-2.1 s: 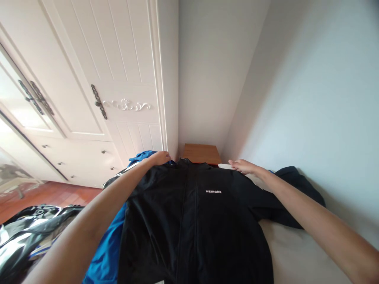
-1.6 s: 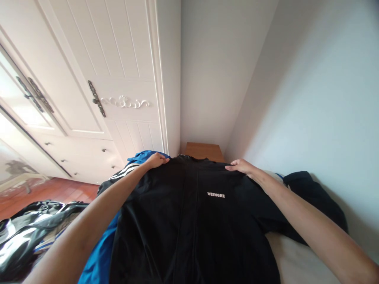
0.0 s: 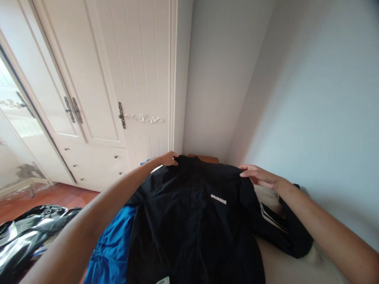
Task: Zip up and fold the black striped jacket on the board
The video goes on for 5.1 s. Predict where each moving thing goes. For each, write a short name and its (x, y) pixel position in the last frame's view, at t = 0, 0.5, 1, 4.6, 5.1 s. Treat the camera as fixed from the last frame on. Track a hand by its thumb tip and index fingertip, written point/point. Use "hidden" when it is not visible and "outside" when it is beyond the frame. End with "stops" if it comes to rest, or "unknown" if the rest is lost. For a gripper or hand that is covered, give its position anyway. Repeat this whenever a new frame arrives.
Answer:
right hand: (241, 173)/(238, 173) (205, 169)/(210, 176) (226, 172)/(225, 166) (216, 166)/(216, 176) (215, 178)/(214, 173)

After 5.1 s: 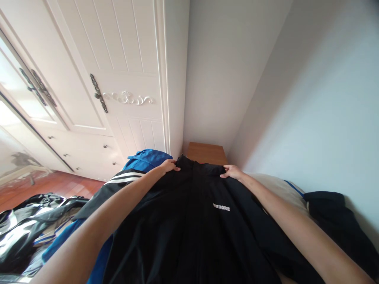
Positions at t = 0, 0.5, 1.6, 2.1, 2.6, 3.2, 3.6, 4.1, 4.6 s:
right hand: (221, 177)/(219, 171) (211, 164)/(215, 170) (201, 176)/(204, 168) (203, 175)/(204, 167) (223, 207)/(222, 191) (294, 230)/(302, 237) (286, 203)/(298, 208) (219, 177)/(220, 176) (221, 173)/(221, 168)

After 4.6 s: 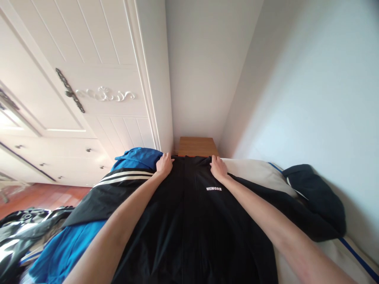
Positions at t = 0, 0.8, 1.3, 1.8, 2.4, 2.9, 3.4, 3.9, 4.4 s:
black jacket with white-striped sleeves: (192, 217) (194, 222) (194, 227) (194, 228) (194, 230) (195, 217) (199, 224) (200, 229) (195, 222)
left hand: (174, 158)/(171, 157) (153, 175)/(154, 168) (127, 177)/(127, 176) (128, 169)/(127, 168) (140, 163)/(137, 158) (222, 186)/(217, 171) (218, 188)/(214, 174) unknown
right hand: (211, 163)/(211, 158) (255, 183)/(252, 174) (270, 196)/(280, 201) (268, 199)/(280, 204) (285, 188)/(278, 187) (312, 195)/(285, 181) (370, 164)/(346, 167) outside (345, 247)/(321, 218)

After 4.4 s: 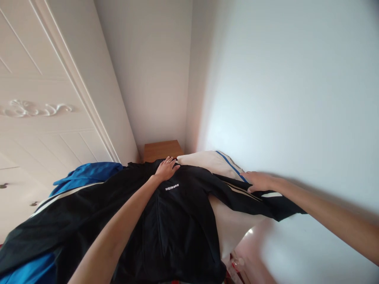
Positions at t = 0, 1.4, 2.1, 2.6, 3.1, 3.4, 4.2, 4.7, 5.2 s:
left hand: (179, 165)/(176, 160) (206, 173)/(203, 171) (197, 171)/(198, 171) (195, 165)/(198, 158) (203, 161)/(198, 156) (186, 168)/(182, 161) (174, 157)/(173, 158) (168, 153)/(166, 158) (180, 162)/(180, 165)
right hand: (250, 192)/(241, 180) (253, 153)/(249, 155) (244, 198)/(256, 179) (283, 182)/(275, 181) (368, 113)/(364, 115) (309, 146)/(302, 134) (213, 166)/(212, 170) (217, 165)/(217, 169) (207, 166)/(207, 167)

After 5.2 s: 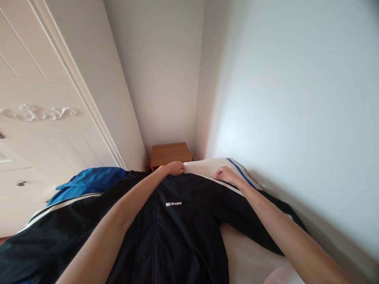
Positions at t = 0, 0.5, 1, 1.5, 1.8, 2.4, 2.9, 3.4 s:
black jacket with white-striped sleeves: (155, 233) (155, 234) (156, 235) (155, 242) (155, 245) (154, 252) (150, 272) (158, 257)
left hand: (185, 172)/(185, 174) (183, 171)/(181, 172) (184, 169)/(184, 169) (149, 197)/(148, 179) (83, 235)/(80, 211) (82, 250)/(81, 227) outside/(13, 268) outside
right hand: (215, 178)/(216, 179) (218, 173)/(217, 174) (223, 178)/(222, 178) (197, 195)/(193, 183) (208, 203)/(200, 194) (177, 264)/(168, 242) (222, 275)/(217, 249) outside

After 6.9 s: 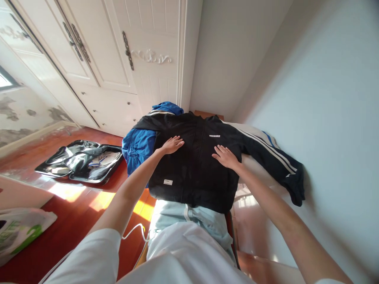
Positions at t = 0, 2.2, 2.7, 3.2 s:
black jacket with white-striped sleeves: (197, 158) (195, 152) (196, 150) (194, 149)
left hand: (183, 142)/(183, 140) (185, 126)/(183, 121) (208, 129)/(209, 122) (212, 127)/(213, 129)
right hand: (212, 155)/(215, 148) (299, 186)/(298, 188) unknown

